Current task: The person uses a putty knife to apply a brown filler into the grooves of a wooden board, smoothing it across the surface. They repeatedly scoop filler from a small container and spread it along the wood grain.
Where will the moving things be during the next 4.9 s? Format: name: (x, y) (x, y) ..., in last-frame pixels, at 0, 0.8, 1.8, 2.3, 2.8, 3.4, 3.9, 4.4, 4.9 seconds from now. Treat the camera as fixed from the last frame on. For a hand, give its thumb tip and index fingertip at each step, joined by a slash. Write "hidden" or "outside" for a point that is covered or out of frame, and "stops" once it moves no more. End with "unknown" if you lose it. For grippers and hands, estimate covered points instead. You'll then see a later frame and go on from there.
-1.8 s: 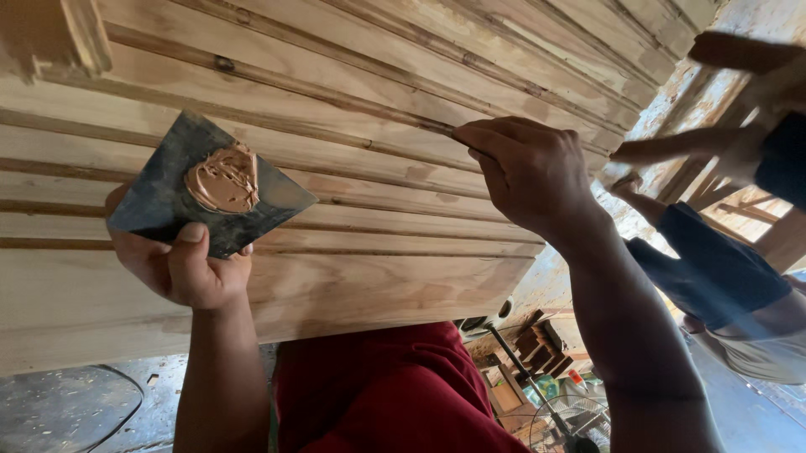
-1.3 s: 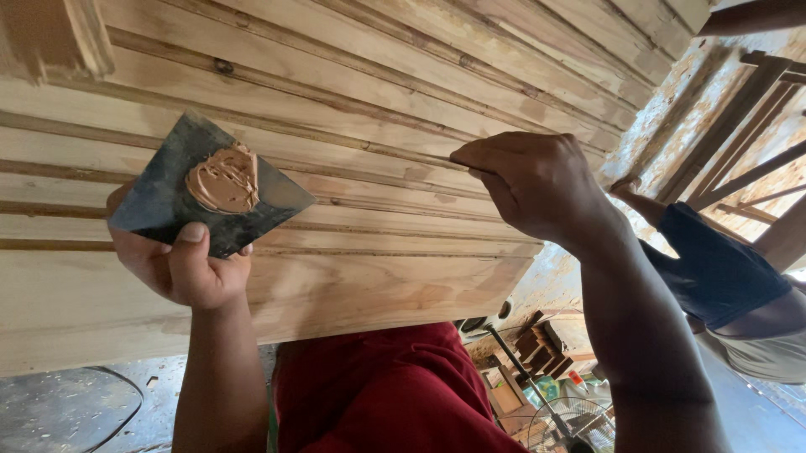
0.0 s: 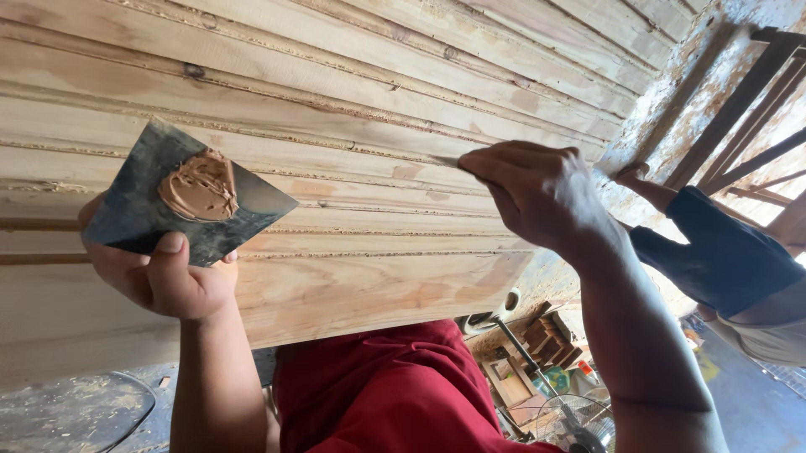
square metal scraper blade: (186, 195) (241, 196) outside outside outside outside outside outside outside
square metal scraper blade: (447, 161) (304, 221) hidden (294, 110) (278, 112) (257, 114) (187, 85) (194, 91) (212, 144)
left hand: (170, 238)/(145, 201) (211, 215)/(222, 171) outside outside outside outside outside outside outside
right hand: (480, 171)/(463, 163) (360, 221)/(316, 221) (343, 118)/(343, 113) (357, 137)/(346, 135) (342, 128)/(297, 102) (304, 134)/(266, 120) (238, 115)/(199, 91) (240, 121)/(211, 101) (236, 147)/(211, 136)

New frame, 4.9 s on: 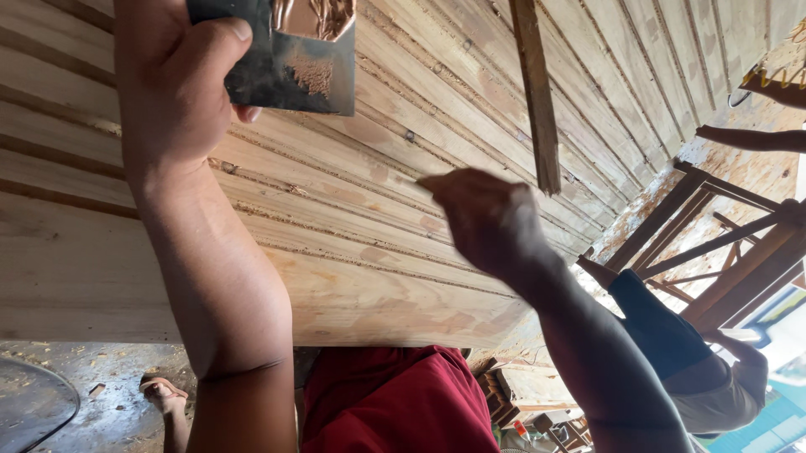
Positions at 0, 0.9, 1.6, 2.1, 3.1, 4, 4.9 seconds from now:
square metal scraper blade: (280, 47) (307, 58) (309, 60) (313, 58) (361, 124) (284, 49) (288, 48)
square metal scraper blade: (424, 184) (411, 208) (429, 157) (430, 179) (420, 201) (413, 148) (444, 143)
left hand: (232, 30)/(240, 48) (271, 43)/(283, 9) (265, 45)/(275, 35) (275, 46)/outside (316, 103)/(350, 72) (208, 22)/(194, 32) (212, 15)/(199, 25)
right hand: (441, 189)/(426, 179) (441, 210)/(420, 199) (448, 173)/(436, 155) (444, 192)/(425, 175) (425, 223)/(403, 209) (430, 175)/(414, 162) (448, 144)/(433, 134)

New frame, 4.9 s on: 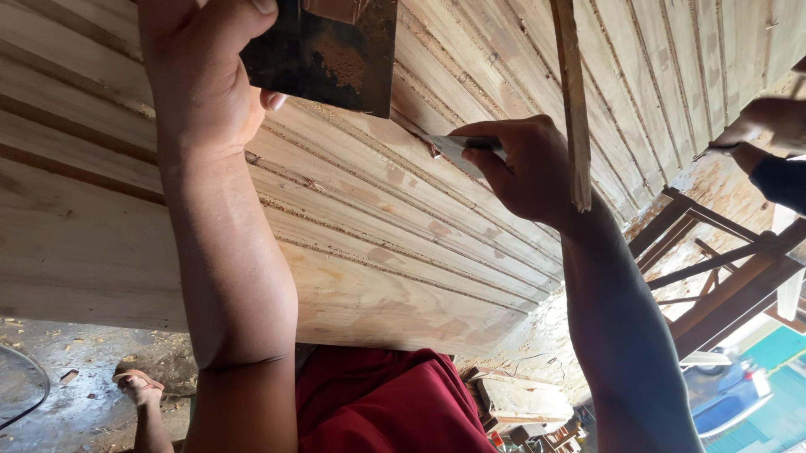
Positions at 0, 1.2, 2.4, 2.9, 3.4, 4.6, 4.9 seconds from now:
square metal scraper blade: (325, 44) (624, 387) (710, 397) (654, 391) (625, 343) (635, 391) (639, 393)
square metal scraper blade: (461, 150) (645, 419) (667, 388) (630, 381) (629, 398) (638, 423) (636, 421)
left hand: (254, 4)/(242, 13) (624, 391)/(627, 369) (704, 399)/(720, 393) (654, 393)/(673, 380) (627, 349)/(627, 332) (631, 401)/(622, 389) (633, 404)/(625, 393)
right hand: (465, 151)/(451, 140) (640, 432)/(645, 417) (666, 399)/(663, 389) (637, 385)/(641, 371) (631, 400)/(640, 389) (632, 430)/(640, 422) (631, 427)/(638, 418)

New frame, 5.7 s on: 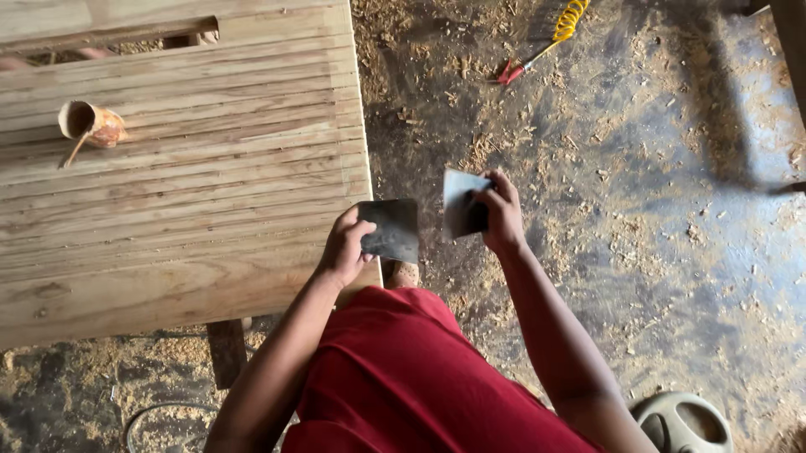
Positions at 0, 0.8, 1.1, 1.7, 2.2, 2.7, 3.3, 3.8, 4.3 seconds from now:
square metal scraper blade: (388, 229) (396, 234) (362, 192) (381, 231) (352, 251) (363, 242) (349, 230) (365, 227) (374, 221)
square metal scraper blade: (466, 204) (458, 219) (450, 230) (412, 237) (399, 230) (405, 240) (432, 239) (426, 241) (429, 250)
left hand: (374, 225)/(381, 213) (377, 225)/(395, 207) (355, 197)/(356, 174) (367, 228)/(373, 220) (342, 248)/(342, 229) (345, 237)/(354, 231) (334, 226)/(341, 218) (348, 219)/(357, 210) (352, 217)/(359, 203)
right hand: (475, 183)/(474, 176) (451, 203)/(464, 200) (445, 219)/(456, 211) (418, 234)/(413, 230) (407, 221)/(402, 213) (399, 203)/(393, 212) (426, 211)/(422, 213) (420, 209)/(412, 215) (424, 222)/(430, 226)

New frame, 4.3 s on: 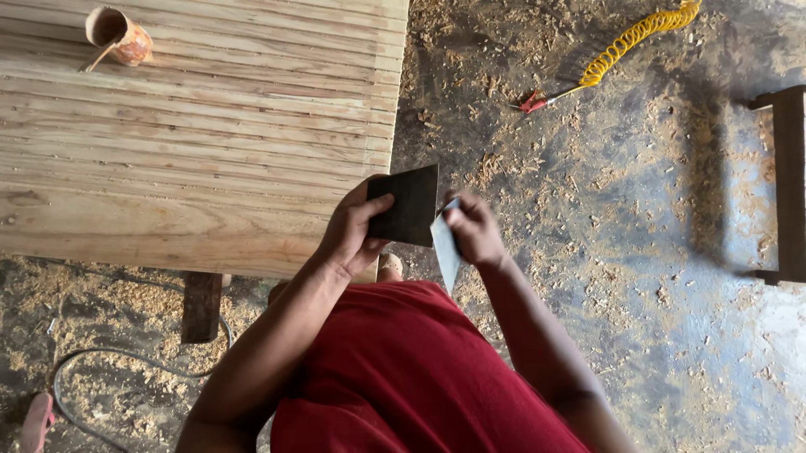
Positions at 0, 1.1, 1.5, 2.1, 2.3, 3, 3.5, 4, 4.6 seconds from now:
square metal scraper blade: (404, 206) (403, 209) (400, 186) (399, 198) (396, 194) (414, 225) (407, 216) (412, 225) (412, 226)
square metal scraper blade: (445, 248) (459, 228) (429, 242) (456, 218) (458, 214) (478, 212) (444, 240) (463, 243) (474, 229)
left hand: (385, 197)/(393, 185) (395, 197)/(392, 176) (387, 192)/(376, 172) (391, 194)/(384, 178) (387, 194)/(381, 178) (404, 211)/(407, 192) (402, 210)/(407, 199) stops
right hand: (447, 220)/(450, 226) (451, 209)/(463, 203) (438, 207)/(448, 204) (454, 201)/(463, 202) (450, 205)/(459, 203) (479, 189)/(497, 189) (441, 215)/(453, 211) (459, 223)/(473, 221) (469, 218)/(480, 214)

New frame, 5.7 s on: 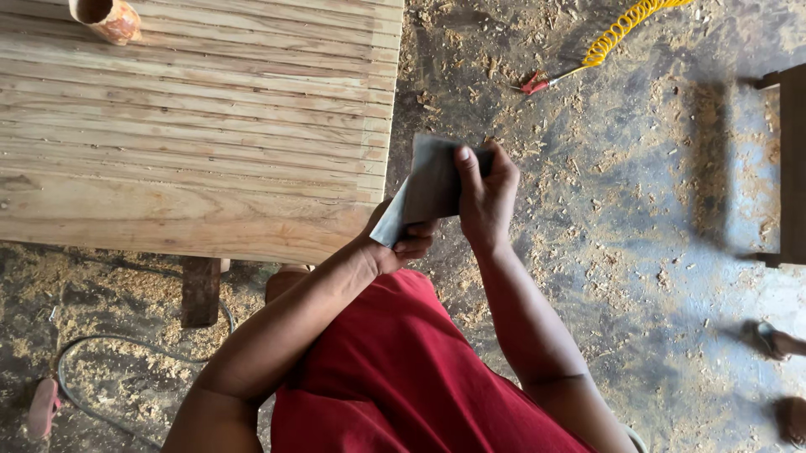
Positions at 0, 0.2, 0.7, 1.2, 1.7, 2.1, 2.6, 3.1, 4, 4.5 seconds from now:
square metal scraper blade: (393, 218) (381, 221) (401, 174) (409, 190) (398, 179) (428, 231) (407, 220) (449, 230) (360, 225) (252, 214)
square metal scraper blade: (441, 177) (414, 205) (482, 196) (472, 207) (444, 235) (500, 199) (491, 223) (465, 221) (410, 227) (284, 189)
left hand: (422, 188)/(424, 214) (412, 183)/(427, 200) (378, 191)/(380, 176) (391, 193)/(396, 185) (384, 180)/(387, 172) (408, 219)/(421, 212) (388, 211)/(399, 192) (420, 229)/(424, 228) (344, 232)/(352, 214) (247, 215)/(250, 215)
right hand: (461, 149)/(464, 167) (425, 174)/(438, 190) (502, 199)/(508, 208) (485, 222)/(496, 200) (452, 238)/(444, 230) (524, 178)/(517, 175) (489, 206)/(494, 203) (470, 213)/(471, 205) (419, 216)/(418, 212) (293, 179)/(293, 178)

